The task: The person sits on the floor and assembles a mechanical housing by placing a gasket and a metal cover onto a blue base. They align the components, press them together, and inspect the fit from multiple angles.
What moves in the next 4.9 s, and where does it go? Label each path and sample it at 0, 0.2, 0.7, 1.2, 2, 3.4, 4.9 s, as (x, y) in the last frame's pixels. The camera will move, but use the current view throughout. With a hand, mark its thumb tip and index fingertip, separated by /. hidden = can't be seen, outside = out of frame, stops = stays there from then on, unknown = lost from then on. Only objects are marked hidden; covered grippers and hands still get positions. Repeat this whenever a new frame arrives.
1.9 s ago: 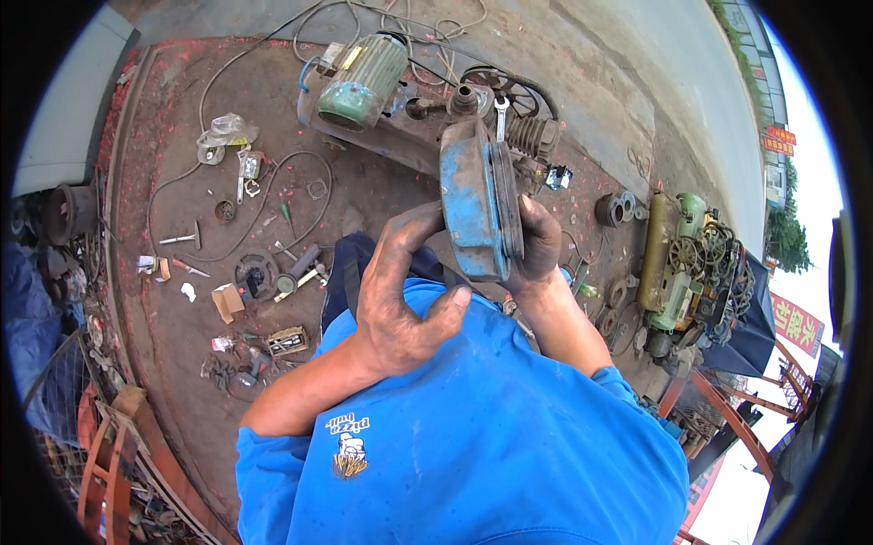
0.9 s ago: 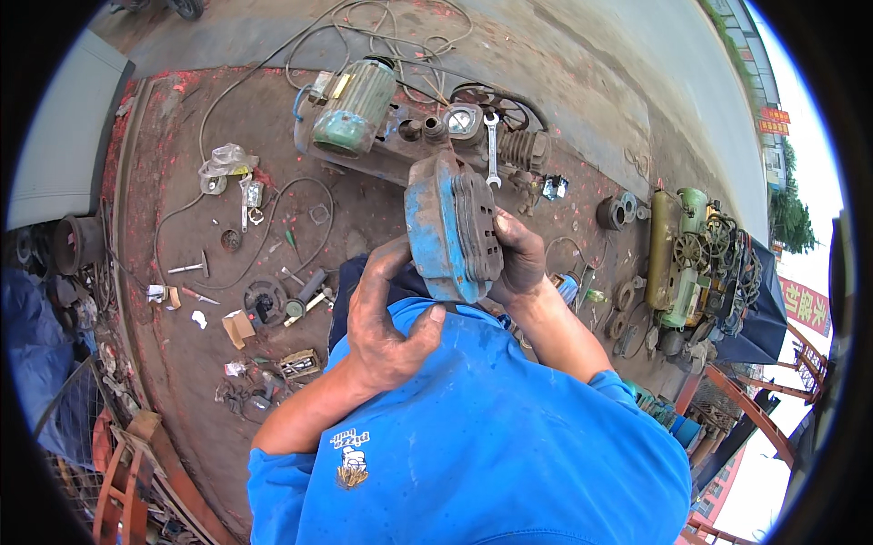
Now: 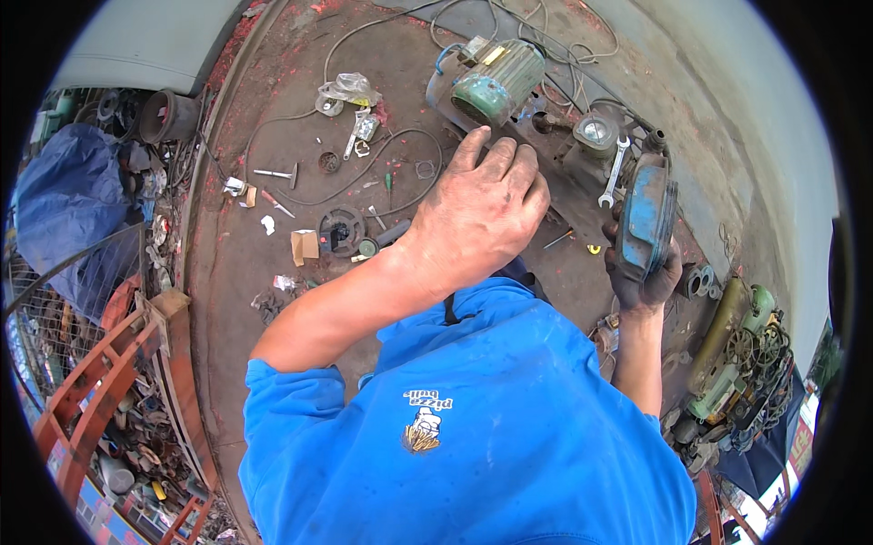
blue finned cylinder head with valve plate: (647, 215) (622, 213) (557, 226) (593, 178) (612, 50) (519, 104) (556, 61)
left hand: (518, 217)/(531, 182) (459, 190)/(469, 130) (499, 227)/(569, 115) (575, 140)/(675, 81) (596, 18)/(616, 23) (513, 77)/(535, 101) (570, 33)/(557, 57)
right hand: (668, 237)/(634, 199) (662, 230)/(625, 191) (604, 224)/(554, 195) (639, 174)/(582, 142) (622, 45)/(580, 33) (501, 112)/(527, 118) (543, 78)/(557, 82)

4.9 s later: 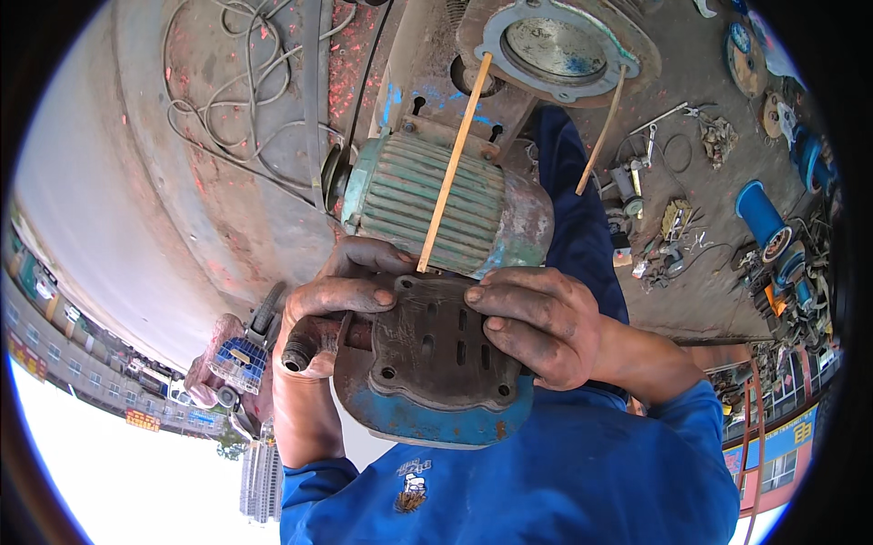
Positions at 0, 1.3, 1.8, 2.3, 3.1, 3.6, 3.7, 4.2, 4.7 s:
blue finned cylinder head with valve plate: (434, 361) (441, 362) (439, 362) (441, 359) (439, 344) (457, 346) (443, 346) (459, 314) (512, 236)
left hand: (318, 375)/(385, 299) (370, 318)/(382, 280) (370, 324)/(387, 283) (348, 321)/(388, 276) (317, 293)/(392, 246) (324, 319)/(405, 248) (312, 311)/(397, 244) (381, 324)/(398, 229) (424, 291)/(435, 237)
right hand: (496, 345)/(489, 321) (500, 344)/(502, 316) (497, 352)/(501, 316) (501, 352)/(504, 312) (496, 360)/(504, 289) (481, 360)/(510, 290) (482, 356)/(508, 290) (475, 354)/(516, 272) (498, 353)/(562, 230)

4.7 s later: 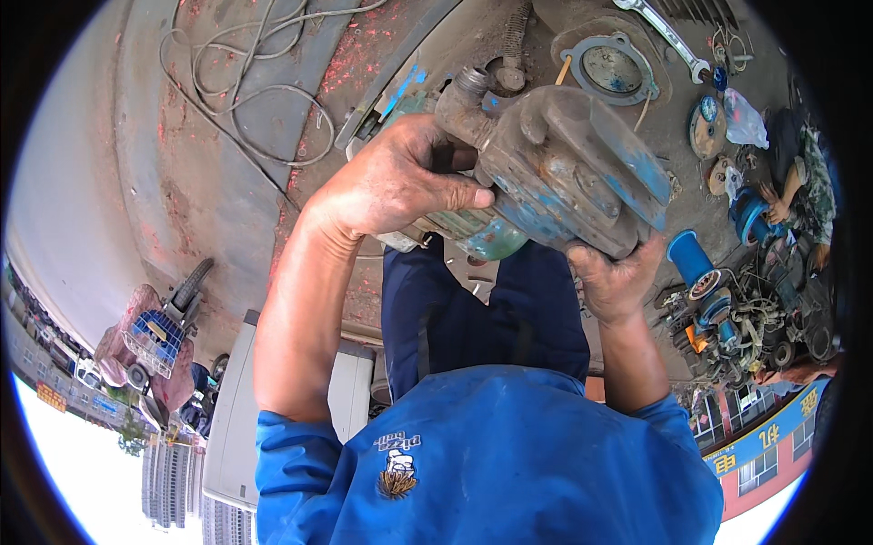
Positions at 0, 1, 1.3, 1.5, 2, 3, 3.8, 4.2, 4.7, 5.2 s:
blue finned cylinder head with valve plate: (573, 170) (597, 173) (616, 174) (616, 180) (624, 175) (625, 180) (629, 176) (633, 160) (631, 152) (626, 159)
left hand: (480, 212)/(489, 173) (498, 190)/(547, 129) (501, 139)/(558, 125) (504, 139)/(554, 132) (511, 125)/(570, 119) (515, 117)/(565, 125) (528, 119)/(570, 122) (566, 134)/(574, 105) (570, 114)/(571, 92) (574, 118)/(570, 95)
right hand: (564, 255)/(600, 177) (628, 242)/(647, 160) (632, 247)/(654, 161) (629, 253)/(652, 163) (649, 248)/(664, 160) (653, 257)/(650, 163) (661, 252)/(647, 162) (660, 248)/(646, 163) (654, 246)/(649, 160) (645, 251)/(643, 165)

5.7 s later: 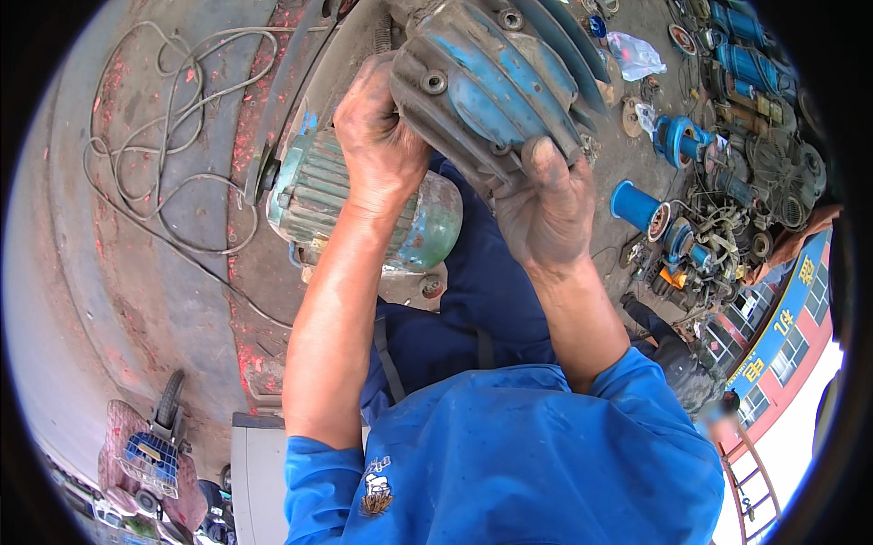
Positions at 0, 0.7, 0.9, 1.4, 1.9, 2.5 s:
blue finned cylinder head with valve plate: (494, 84) (477, 82) (486, 85) (491, 93) (478, 95) (491, 94)
left hand: (441, 84)/(428, 66) (435, 86)/(418, 62) (443, 86)/(424, 60) (445, 84)/(432, 59) (362, 101)/(424, 67) (378, 98)/(426, 65)
right hand: (544, 144)/(516, 86) (514, 146)/(494, 90) (514, 154)/(506, 91) (535, 159)/(510, 104) (524, 160)/(505, 100) (526, 170)/(523, 104)

